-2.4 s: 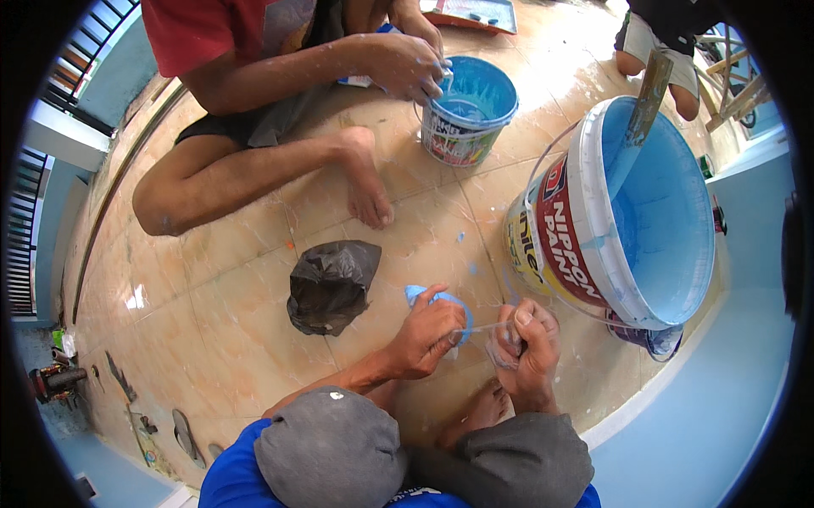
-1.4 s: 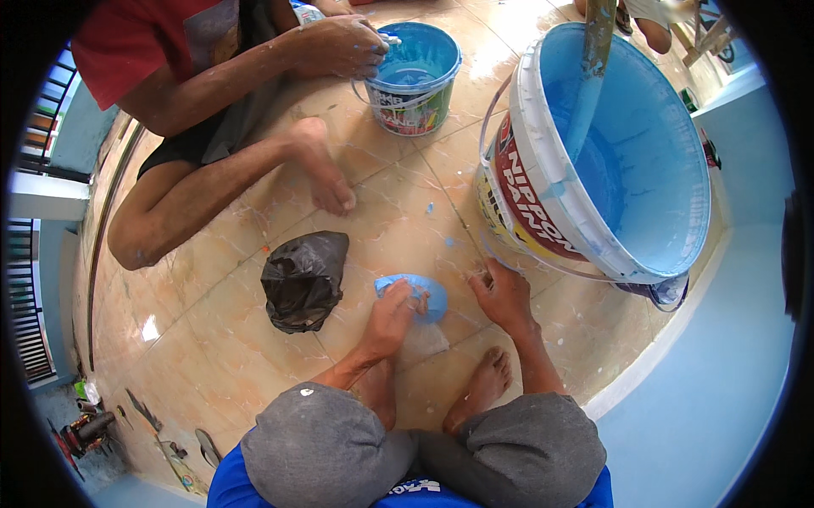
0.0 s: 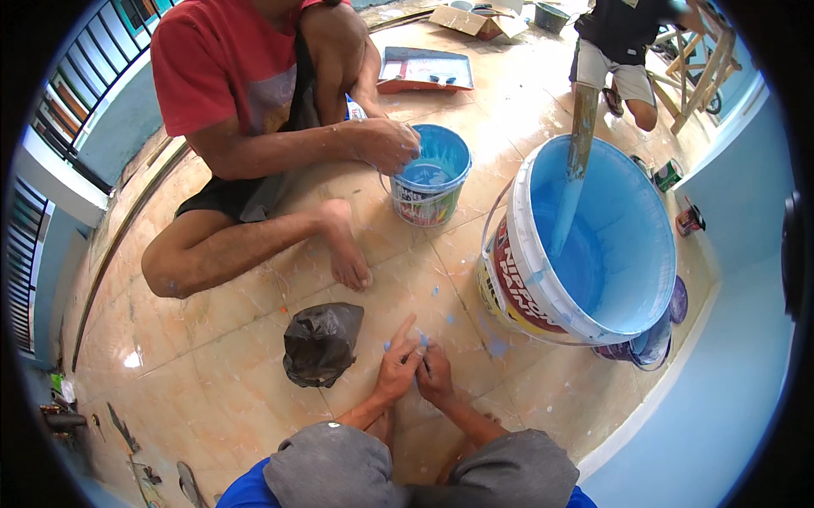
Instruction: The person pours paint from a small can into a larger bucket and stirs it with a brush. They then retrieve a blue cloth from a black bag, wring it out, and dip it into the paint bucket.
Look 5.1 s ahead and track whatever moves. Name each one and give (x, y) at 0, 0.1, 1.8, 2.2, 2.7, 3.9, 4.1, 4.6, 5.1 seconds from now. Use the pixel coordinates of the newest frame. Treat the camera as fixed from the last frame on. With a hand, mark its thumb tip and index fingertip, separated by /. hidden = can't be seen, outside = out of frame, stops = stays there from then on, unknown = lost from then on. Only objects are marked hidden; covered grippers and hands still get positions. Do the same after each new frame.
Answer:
plastic bag of light blue paint: (421, 344) (421, 344) (377, 335) (367, 307) (315, 280) (378, 240) (389, 239) (383, 242) (392, 233)
left hand: (421, 348)/(427, 338) (421, 349)/(427, 338) (348, 311)/(397, 288) (310, 299)/(370, 271) (284, 259)/(333, 245) (339, 231)/(378, 220) (350, 223)/(388, 213) (343, 224)/(379, 214) (346, 214)/(382, 201)
right hand: (416, 356)/(411, 343) (416, 356)/(411, 343) (376, 277)/(366, 299) (395, 253)/(373, 270) (341, 216)/(321, 236) (407, 210)/(401, 222) (418, 206)/(406, 213) (414, 205)/(402, 212) (434, 194)/(412, 199)

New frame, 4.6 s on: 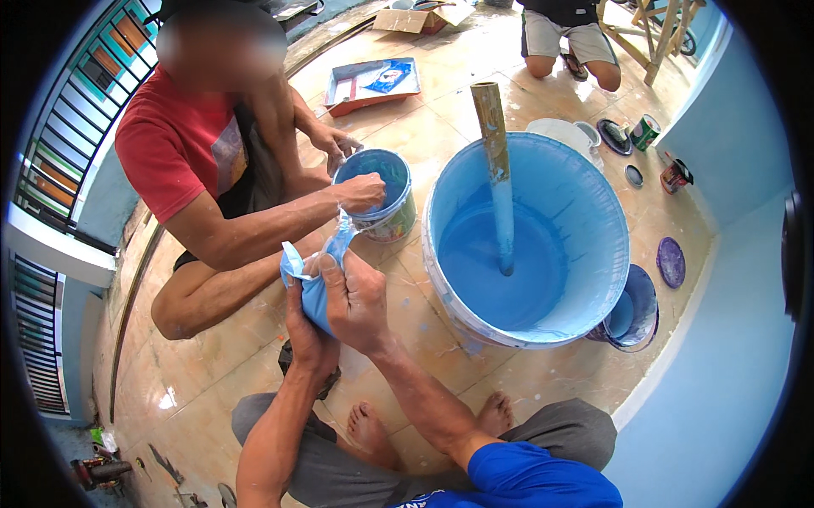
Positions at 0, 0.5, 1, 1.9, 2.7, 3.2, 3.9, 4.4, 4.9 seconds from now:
plastic bag of light blue paint: (317, 290) (318, 284) (373, 260) (350, 265) (395, 234) (405, 229) (417, 232) (423, 232) (429, 226)
left hand: (288, 279)/(320, 260) (284, 273)/(317, 251) (327, 245)/(374, 232) (317, 273)/(332, 243) (389, 258)/(367, 218) (403, 253)/(381, 216) (424, 252)/(404, 224) (438, 255)/(427, 211) (436, 234)/(427, 218)
right hand: (323, 262)/(319, 267) (333, 252)/(321, 257) (425, 233)/(394, 241) (418, 241)/(380, 244) (462, 238)/(427, 219) (465, 243)/(430, 220) (469, 252)/(432, 228) (466, 257)/(432, 227) (475, 253)/(439, 217)

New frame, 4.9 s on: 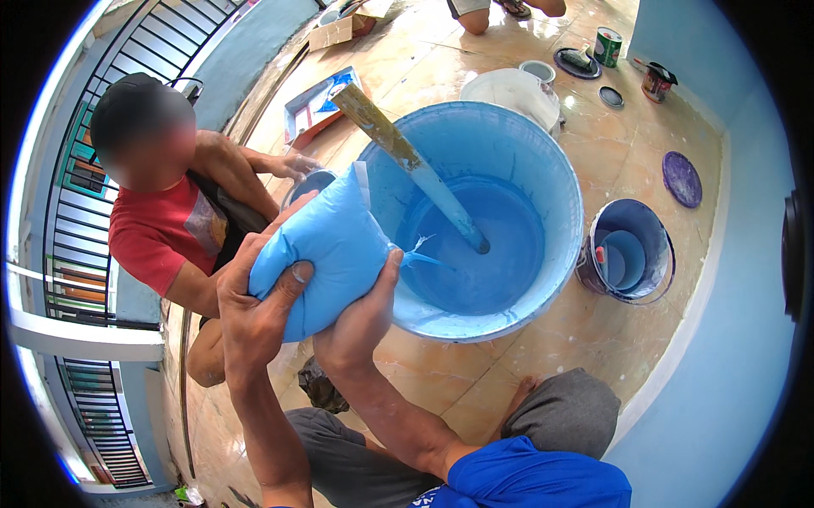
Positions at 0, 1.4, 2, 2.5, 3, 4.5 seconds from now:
plastic bag of light blue paint: (326, 250) (337, 235) (360, 224) (367, 220) (362, 261) (378, 274)
left hand: (310, 263)/(303, 250) (306, 232)/(305, 218) (333, 214)/(327, 210) (338, 204)/(341, 186) (335, 233)/(337, 234) (353, 246)/(350, 262)
right hand: (396, 254)/(355, 231) (390, 237)/(351, 210) (410, 222)/(354, 196) (414, 220)/(358, 200) (403, 235)/(370, 235) (403, 245)/(372, 250)

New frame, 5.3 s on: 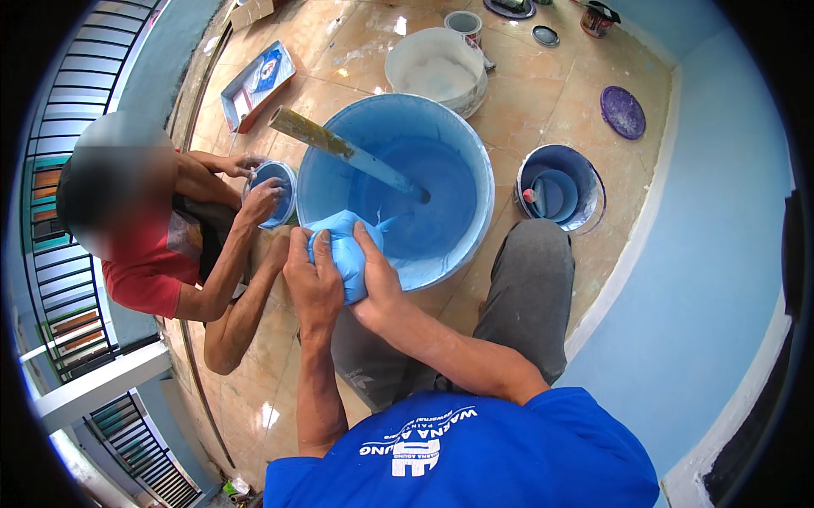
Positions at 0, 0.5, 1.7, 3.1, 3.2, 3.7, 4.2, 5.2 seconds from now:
plastic bag of light blue paint: (345, 250) (343, 249) (344, 252) (355, 253) (355, 253) (362, 250) (364, 248) (345, 248)
left hand: (322, 233)/(321, 240) (322, 226)/(320, 238) (325, 228)/(325, 238) (341, 231)/(335, 243) (342, 232)/(336, 243) (348, 234)/(341, 245) (355, 239)/(347, 252) (310, 262)/(307, 243)
right hand: (360, 225)/(338, 231) (359, 228)/(337, 232) (359, 233)/(337, 241) (358, 241)/(341, 241) (357, 240)/(341, 241) (355, 240)/(341, 243) (356, 242)/(344, 244) (372, 226)/(364, 226)

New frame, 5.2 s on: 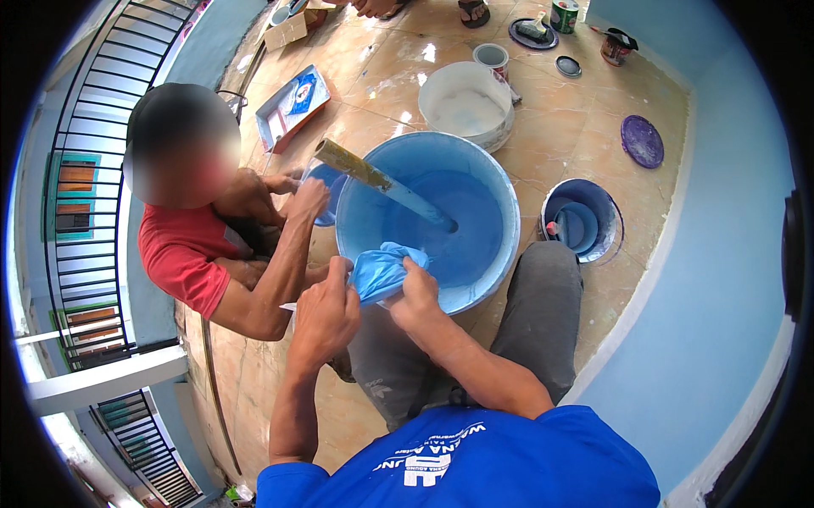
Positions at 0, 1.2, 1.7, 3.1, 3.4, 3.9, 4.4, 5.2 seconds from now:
plastic bag of light blue paint: (380, 273) (406, 271) (417, 261) (436, 284) (438, 279) (441, 283) (458, 269) (441, 267)
left hand: (349, 285)/(347, 268) (385, 300)/(373, 285) (396, 305)/(389, 300) (437, 339)/(427, 329) (447, 342)/(437, 331) (459, 352)/(450, 343) (403, 299)/(399, 298) (433, 287)/(429, 288)
right hand: (405, 254)/(397, 253) (387, 274)/(375, 283) (397, 266)/(396, 271) (436, 264)/(436, 265) (438, 256)/(438, 261) (438, 259)/(439, 261) (443, 261)/(450, 264) (451, 276)/(463, 282)

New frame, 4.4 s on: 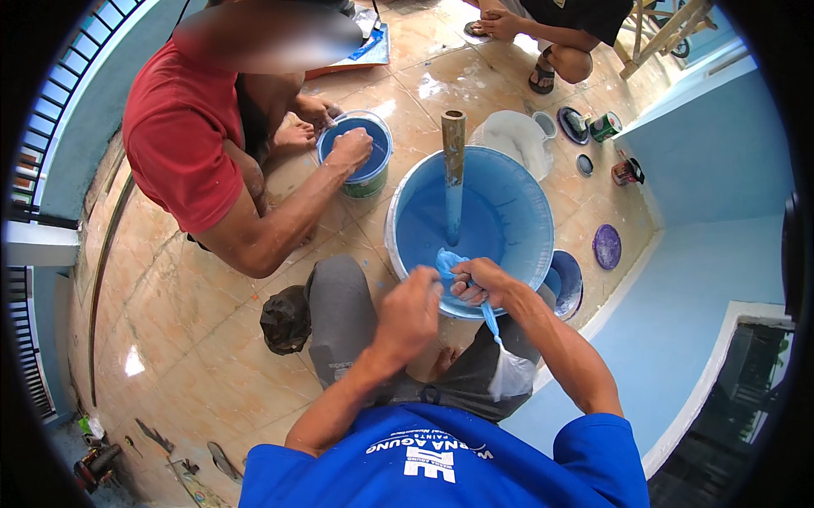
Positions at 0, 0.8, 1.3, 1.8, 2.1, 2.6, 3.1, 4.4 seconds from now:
plastic bag of light blue paint: (464, 281) (471, 275) (476, 277) (467, 276) (471, 276) (525, 310) (552, 306) (520, 279)
left hand: (445, 291)/(435, 289) (461, 290)/(453, 289) (478, 297)/(472, 294) (484, 298)/(480, 299) (482, 306)/(482, 302) (472, 297)/(497, 252) (495, 284)/(519, 244) (502, 280)/(512, 271)
right hand: (452, 269)/(459, 274) (469, 285)/(482, 295) (474, 277)/(485, 294) (463, 270)/(482, 294) (464, 277)/(483, 294) (473, 290)/(488, 295) (505, 282)/(519, 298) (518, 265)/(519, 276)

